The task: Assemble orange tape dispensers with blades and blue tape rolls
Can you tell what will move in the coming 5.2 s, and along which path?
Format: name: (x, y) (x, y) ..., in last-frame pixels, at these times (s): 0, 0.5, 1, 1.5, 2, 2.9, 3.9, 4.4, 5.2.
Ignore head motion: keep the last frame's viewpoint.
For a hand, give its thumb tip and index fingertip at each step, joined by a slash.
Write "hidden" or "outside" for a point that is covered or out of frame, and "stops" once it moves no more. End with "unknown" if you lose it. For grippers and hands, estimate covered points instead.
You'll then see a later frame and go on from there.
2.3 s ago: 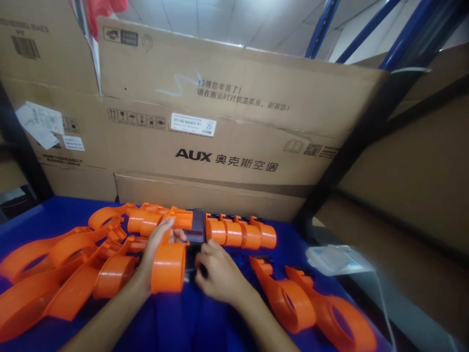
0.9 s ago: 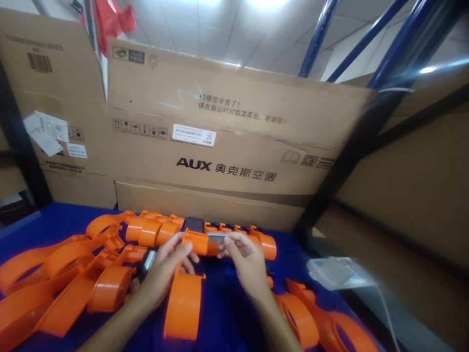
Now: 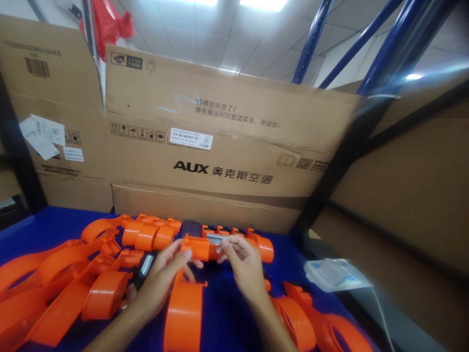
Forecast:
orange tape dispenser: (185, 299) (188, 300) (189, 296) (190, 300) (188, 292) (167, 272) (193, 301) (194, 307) (179, 293)
metal blade: (217, 239) (218, 240) (216, 238) (211, 241) (207, 237) (177, 222) (198, 241) (200, 244) (188, 233)
black plastic roller: hidden hidden hidden hidden hidden hidden (202, 249) (201, 253) (188, 239)
left hand: (192, 248)/(195, 246) (193, 249)/(195, 243) (192, 247)/(194, 240) (195, 250)/(196, 242) (191, 245)/(193, 240) (170, 232)/(174, 239) (200, 261)/(199, 244) (203, 264)/(202, 249) (187, 248)/(188, 251)
right hand: (224, 239)/(224, 243) (225, 239)/(224, 243) (224, 241)/(222, 245) (216, 243)/(216, 247) (220, 242)/(216, 243) (194, 277)/(190, 262) (213, 258)/(205, 245) (209, 261)/(202, 247) (223, 274)/(216, 274)

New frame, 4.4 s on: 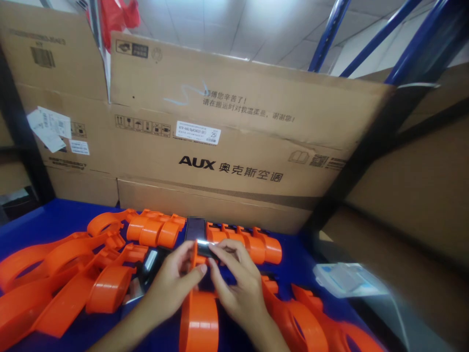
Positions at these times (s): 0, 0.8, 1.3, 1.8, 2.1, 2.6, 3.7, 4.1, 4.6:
orange tape dispenser: (199, 307) (183, 293) (184, 294) (184, 293) (188, 303) (190, 306) (192, 302) (193, 302) (201, 314)
metal blade: (204, 242) (193, 230) (194, 230) (191, 230) (197, 237) (198, 239) (195, 237) (196, 237) hidden
black plastic roller: (206, 252) (193, 236) (194, 236) (190, 236) (196, 245) (197, 247) (194, 244) (195, 245) hidden
blue plastic side cover: hidden hidden hidden (211, 266) (224, 255) (220, 254) (209, 252) (208, 251) (222, 279)
left hand: (208, 264)/(206, 247) (191, 246)/(192, 249) (193, 246)/(194, 247) (192, 245)/(192, 244) (200, 251)/(198, 243) (202, 253)/(201, 248) (200, 250)/(199, 243) (200, 251)/(200, 243) (221, 288)/(219, 250)
right hand: (215, 261)/(207, 246) (228, 274)/(220, 273) (212, 287)/(218, 275) (207, 275)/(210, 259) (215, 256)/(217, 252) (219, 256)/(215, 244) (217, 265)/(213, 234) (216, 265)/(213, 235) (227, 262)/(216, 240)

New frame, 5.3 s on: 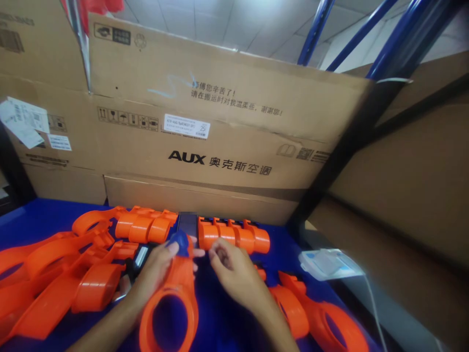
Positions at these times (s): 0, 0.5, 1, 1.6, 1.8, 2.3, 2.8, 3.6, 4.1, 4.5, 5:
orange tape dispenser: (174, 298) (164, 301) (164, 294) (182, 301) (187, 302) (207, 266) (206, 265) (182, 245) (179, 247) (205, 270) (186, 245)
black plastic roller: hidden hidden hidden hidden hidden hidden hidden hidden hidden (184, 239) (155, 222)
blue plastic side cover: (179, 243) (157, 234) (160, 231) (176, 241) (179, 245) (187, 251) (187, 248) hidden hidden (202, 243) (171, 223)
blue plastic strip: hidden hidden hidden (207, 260) (208, 259) (219, 244) (216, 244) (206, 252) (202, 254) hidden hidden
left hand: (180, 239)/(192, 235) (156, 232)/(180, 233) (161, 231)/(183, 226) (177, 241)/(198, 234) (179, 243)/(201, 232) (189, 252)/(188, 229) (190, 250)/(189, 228) (187, 250)/(183, 220) (186, 247)/(180, 230) (180, 250)/(184, 227) (164, 221)/(163, 237)
right hand: (210, 249)/(211, 258) (195, 324)/(202, 289) (198, 278)/(192, 269) (215, 245)/(210, 228) (209, 247)/(203, 239) (215, 250)/(212, 231) (211, 249)/(210, 232) (198, 267)/(206, 230) (197, 267)/(205, 234) (213, 248)/(204, 234) (196, 280)/(205, 229)

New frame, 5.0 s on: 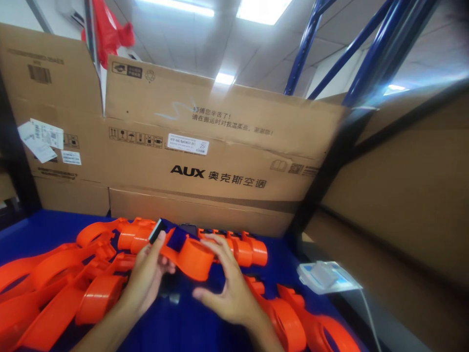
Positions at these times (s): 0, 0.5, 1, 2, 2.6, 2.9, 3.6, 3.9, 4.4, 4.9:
orange tape dispenser: (187, 256) (228, 238) (286, 234) (278, 262) stops
orange tape dispenser: (162, 238) (162, 238) (162, 238) (164, 237) (178, 232) (192, 250) (170, 265) (158, 256) (164, 260) (184, 290)
black plastic roller: (158, 234) (206, 208) hidden hidden hidden hidden hidden hidden hidden hidden
blue plastic side cover: (173, 235) (212, 211) hidden hidden hidden hidden hidden hidden hidden hidden
metal blade: hidden (173, 297) (173, 297) (173, 297) (173, 297) (172, 297) (170, 296) (169, 296) (187, 273) (216, 238)
left hand: (166, 233)/(165, 248) (178, 246)/(182, 258) (186, 255)/(175, 273) (163, 250)/(168, 233) (174, 253)/(178, 236) (182, 277)/(190, 254) (171, 239)/(174, 240) (155, 231)/(158, 243) (163, 234)/(166, 244) (184, 251)/(186, 251)
right hand: (196, 290)/(204, 241) (246, 239)/(239, 241) (284, 228)/(295, 247) (271, 252)/(281, 263) (242, 227)/(242, 221) (214, 218)/(210, 220) (206, 233)/(196, 241) (179, 300)/(179, 294) (200, 276)/(196, 279) (225, 234)/(222, 233)

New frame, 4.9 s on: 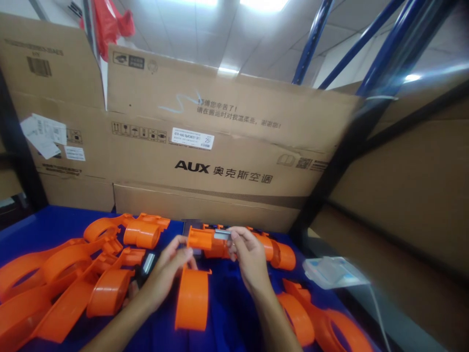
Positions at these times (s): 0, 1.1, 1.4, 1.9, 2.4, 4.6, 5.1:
orange tape dispenser: (193, 286) (195, 288) (190, 289) (197, 295) (195, 283) (163, 260) (188, 286)
metal blade: (223, 235) (222, 236) (222, 239) (216, 239) (208, 230) (173, 214) (195, 229)
left hand: (191, 247)/(193, 247) (193, 247)/(194, 249) (193, 247)/(194, 252) (195, 250)/(194, 254) (191, 245)/(193, 251) (161, 227)/(157, 249) (192, 245)/(193, 245)
right hand: (232, 231)/(229, 230) (230, 235)/(227, 234) (230, 235)/(227, 235) (224, 237)/(222, 237) (226, 233)/(222, 233) (203, 278)/(199, 266) (213, 247)/(211, 232)

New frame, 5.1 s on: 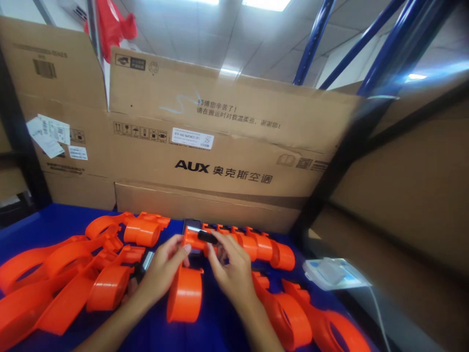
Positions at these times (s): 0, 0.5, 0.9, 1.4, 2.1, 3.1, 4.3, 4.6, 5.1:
orange tape dispenser: (185, 283) (189, 292) (180, 286) (182, 291) (183, 294) (182, 300) (187, 311) (183, 311) (171, 299)
metal blade: (194, 228) (197, 235) (187, 227) (190, 231) (191, 234) (192, 238) hidden hidden hidden
black plastic roller: (207, 237) (202, 242) (187, 233) (190, 237) (190, 241) (192, 246) hidden hidden hidden
blue plastic side cover: hidden hidden hidden hidden (216, 242) (206, 254) (209, 270) (204, 268) (178, 241)
left hand: (190, 243)/(192, 243) (197, 251)/(199, 248) (187, 245)/(186, 256) (191, 247)/(188, 254) (194, 247)/(196, 246) (195, 250)/(199, 251) (206, 273)/(208, 243) (202, 261)/(206, 246) (176, 233)/(193, 232)
right hand: (211, 246)/(210, 231) (207, 250)/(203, 233) (218, 267)/(214, 264) (221, 299)/(218, 285) (211, 246)/(211, 238) (205, 257)/(207, 261) (211, 252)/(208, 248) (204, 253)/(209, 254) (208, 286)/(206, 274)

